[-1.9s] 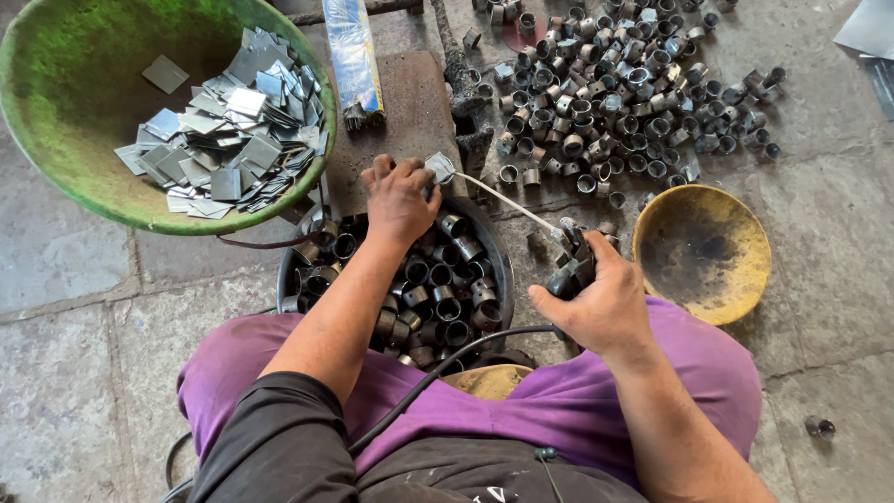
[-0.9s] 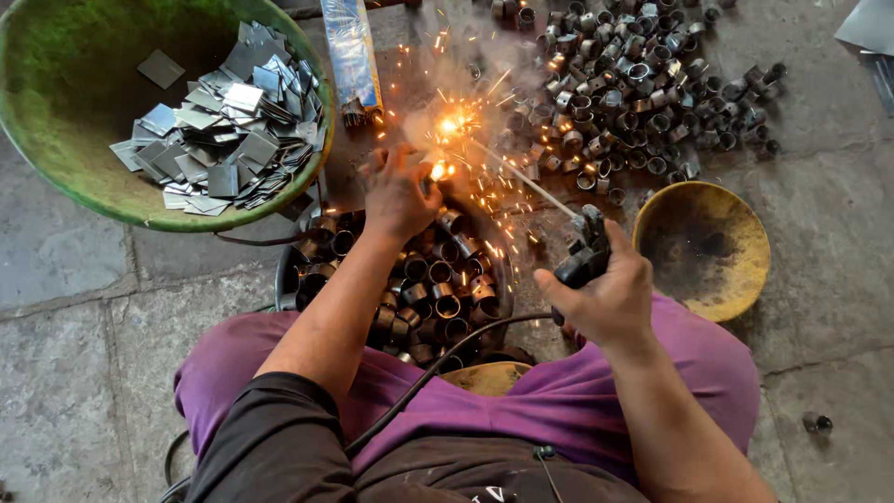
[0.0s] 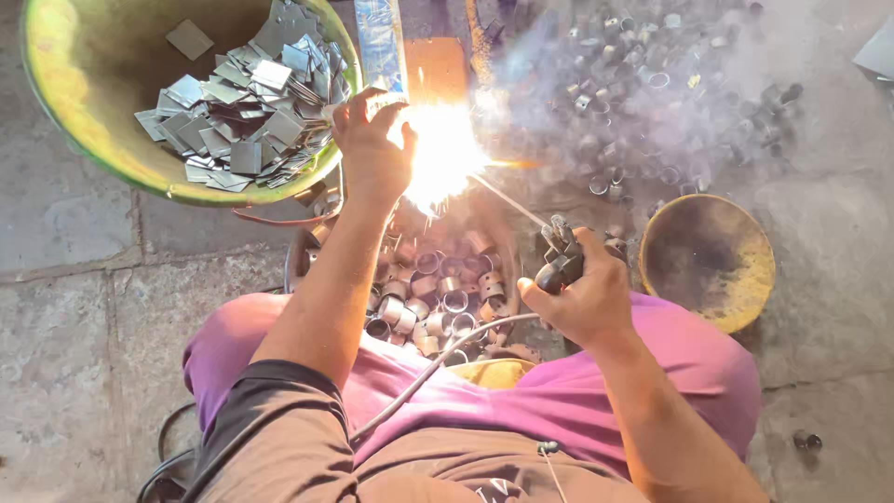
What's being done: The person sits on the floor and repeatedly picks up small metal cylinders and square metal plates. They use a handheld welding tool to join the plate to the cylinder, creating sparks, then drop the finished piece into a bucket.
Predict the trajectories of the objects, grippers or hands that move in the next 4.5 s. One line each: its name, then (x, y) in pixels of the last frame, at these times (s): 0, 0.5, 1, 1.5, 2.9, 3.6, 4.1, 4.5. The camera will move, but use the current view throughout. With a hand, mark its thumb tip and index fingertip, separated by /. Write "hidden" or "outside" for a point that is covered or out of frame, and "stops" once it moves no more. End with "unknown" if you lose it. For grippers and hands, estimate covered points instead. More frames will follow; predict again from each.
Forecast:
black welding electrode holder with rod: (562, 261) (673, 240) (680, 239) (686, 241) (627, 235) (610, 246) (606, 257) (599, 257)
metal cylinder with square plate on top: (451, 160) (451, 160) (458, 168) (461, 196) hidden hidden hidden hidden
small metal cylinder: hidden hidden hidden hidden (431, 213) (415, 184) stops
left hand: (405, 128)/(405, 109) (411, 138)/(408, 99) (451, 189)/(465, 133) (461, 220)/(468, 162) (422, 220)/(413, 192) (408, 179)/(404, 160) (380, 155)/(373, 143) (264, 171)/(233, 164)
right hand: (528, 281)/(552, 251) (641, 229)/(679, 213) (707, 208)/(692, 211) (713, 212)/(699, 215) (638, 204)/(641, 207) (597, 231)/(618, 217) (595, 236)/(617, 224) (588, 239)/(610, 224)

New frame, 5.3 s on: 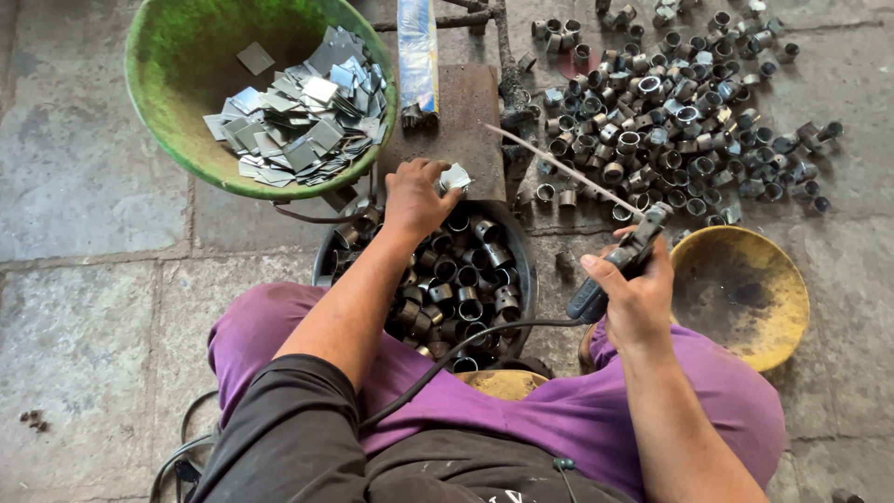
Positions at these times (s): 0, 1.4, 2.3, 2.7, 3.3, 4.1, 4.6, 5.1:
black welding electrode holder with rod: (622, 260) (585, 268) (579, 269) (579, 271) (580, 269) (589, 266) (576, 268) (555, 272)
left hand: (458, 193)/(446, 168) (453, 194)/(446, 183) (454, 192)/(447, 182) (455, 194)/(447, 183) (461, 195)/(449, 181) (455, 200)/(449, 187) (437, 167)/(437, 151) (410, 139)/(406, 120)
right hand: (589, 261)/(618, 236) (544, 283)/(580, 246) (543, 288)/(571, 247) (542, 287)/(572, 245) (542, 287)/(571, 244) (546, 279)/(577, 252) (536, 285)/(568, 251) (520, 292)/(549, 253)

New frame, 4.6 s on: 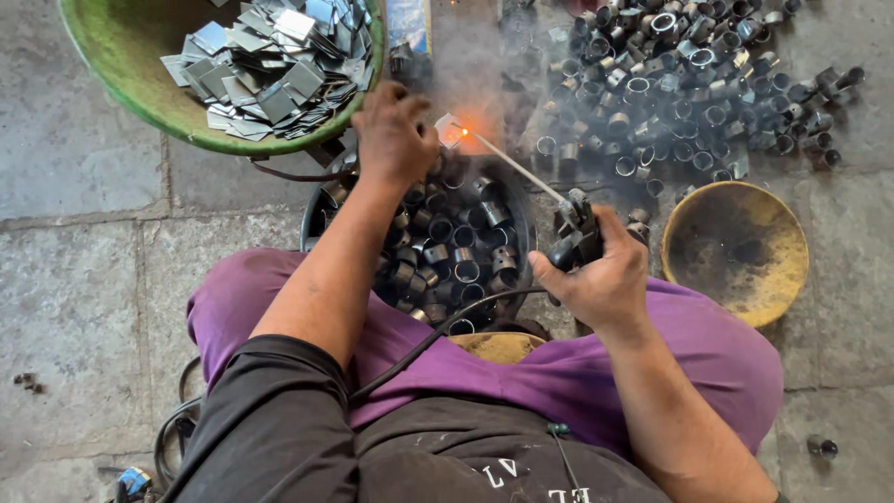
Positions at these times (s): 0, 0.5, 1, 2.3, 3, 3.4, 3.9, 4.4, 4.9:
black welding electrode holder with rod: (577, 238) (555, 242) (556, 241) (689, 230) (662, 213) stops
small metal cylinder: hidden hidden hidden hidden hidden (458, 239) (460, 136) (451, 138) (449, 140)
left hand: (427, 126)/(427, 108) (397, 94)/(392, 72) (401, 90)/(398, 69) (484, 242)/(504, 194) (418, 283)/(410, 264) (449, 235)/(450, 211) (447, 141)/(457, 126) (428, 135)/(433, 115) (441, 155)/(447, 134)
right hand: (534, 255)/(569, 220) (517, 263)/(548, 221) (520, 260)/(547, 221) (714, 213)/(705, 200) (685, 191)/(675, 183) (681, 191)/(670, 181) (672, 200)/(670, 181) stops

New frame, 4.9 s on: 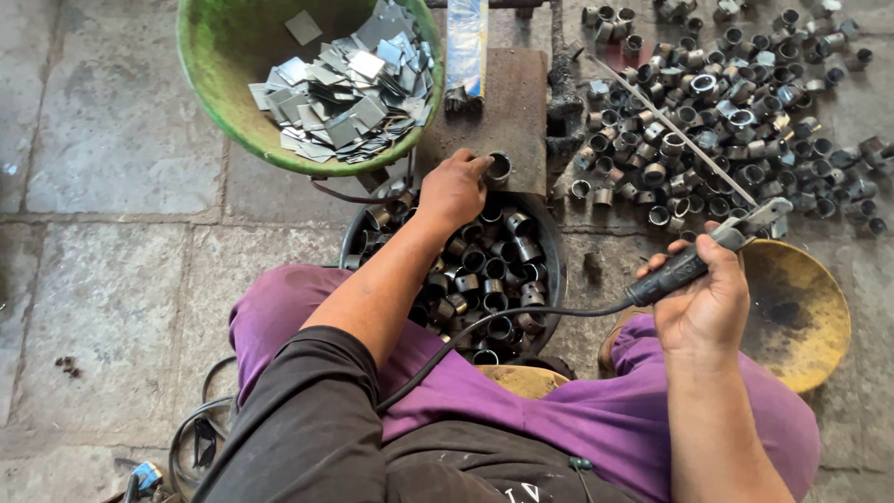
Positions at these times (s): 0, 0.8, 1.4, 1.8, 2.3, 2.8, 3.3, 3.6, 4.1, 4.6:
black welding electrode holder with rod: (696, 258) (694, 258) (696, 258) (690, 258) (692, 256) (692, 256) (689, 255) (681, 257) (651, 263) (634, 266)
square metal plate: hidden hidden hidden hidden hidden (479, 152) (495, 165) stops
left hand: (483, 182)/(491, 163) (370, 130)/(367, 119) (338, 149)/(355, 120) (351, 145)/(346, 114) (325, 152)/(361, 130) (477, 172)/(470, 141) (496, 189)/(487, 147) (493, 188)/(480, 140) (493, 187)/(483, 148) (494, 185)/(487, 173)
right hand: (708, 243)/(711, 223) (700, 244)/(705, 227) (705, 243)/(707, 225) (698, 244)/(701, 225) (700, 245)/(701, 225) (692, 245)/(701, 223) (672, 258)/(692, 227) (635, 265)/(679, 244) (601, 278)/(658, 240) (589, 284)/(641, 243)

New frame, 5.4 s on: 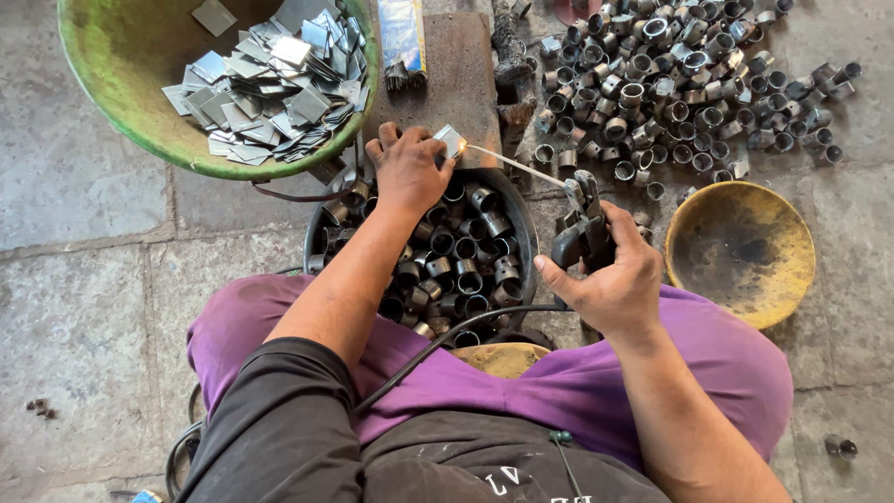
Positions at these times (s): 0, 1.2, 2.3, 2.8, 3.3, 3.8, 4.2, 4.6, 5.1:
black welding electrode holder with rod: (583, 232) (562, 235) (554, 235) (642, 221) (656, 230) (692, 226) (679, 227) (663, 223) (663, 225)
small metal cylinder: (450, 151) (451, 149) (451, 149) (451, 149) (456, 155) (536, 155) hidden hidden hidden
square metal plate: (450, 141) (452, 139) (452, 139) (452, 139) (457, 146) (539, 148) hidden hidden hidden
small metal cylinder: hidden hidden hidden hidden hidden hidden hidden (478, 209) (452, 150)
left hand: (449, 165)/(444, 152) (397, 101)/(387, 75) (403, 106)/(384, 76) (436, 149)/(442, 91) (460, 165)/(464, 110) (512, 187)/(517, 124) (452, 279)/(443, 267) (475, 233)/(474, 221) (454, 144)/(446, 133)
right hand: (539, 258)/(587, 206) (520, 260)/(563, 205) (511, 261)/(554, 210) (601, 222)/(644, 196) (636, 223)/(664, 197) (702, 206)/(715, 183) (693, 205)/(702, 184) (668, 206)/(678, 184) (660, 209)/(676, 188)

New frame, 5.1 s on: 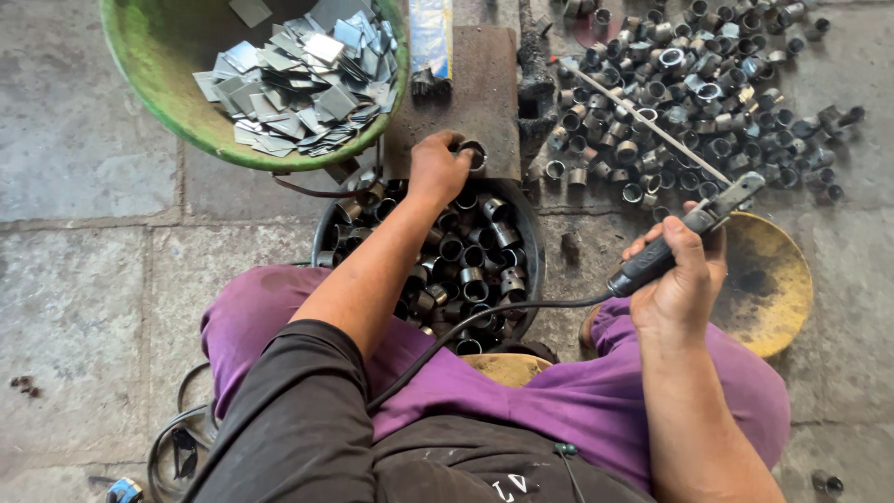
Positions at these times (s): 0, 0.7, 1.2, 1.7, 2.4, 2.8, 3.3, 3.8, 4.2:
black welding electrode holder with rod: (676, 240) (674, 241) (668, 239) (665, 237) (611, 242) (607, 239) (604, 241) stops
square metal plate: hidden hidden (394, 93) (469, 155) stops
left hand: (470, 150)/(463, 139) (341, 120)/(332, 109) (395, 112)/(389, 98) (465, 175)/(457, 146) (469, 178)/(456, 133) (468, 177)/(455, 128) (471, 175)/(462, 161) (472, 174)/(463, 166) (470, 177)/(462, 156)
right hand: (675, 224)/(690, 205) (674, 223)/(687, 204) (662, 226)/(680, 206) (647, 232)/(669, 207) (563, 261)/(615, 218) (562, 263)/(611, 220) (558, 266)/(610, 219) stops

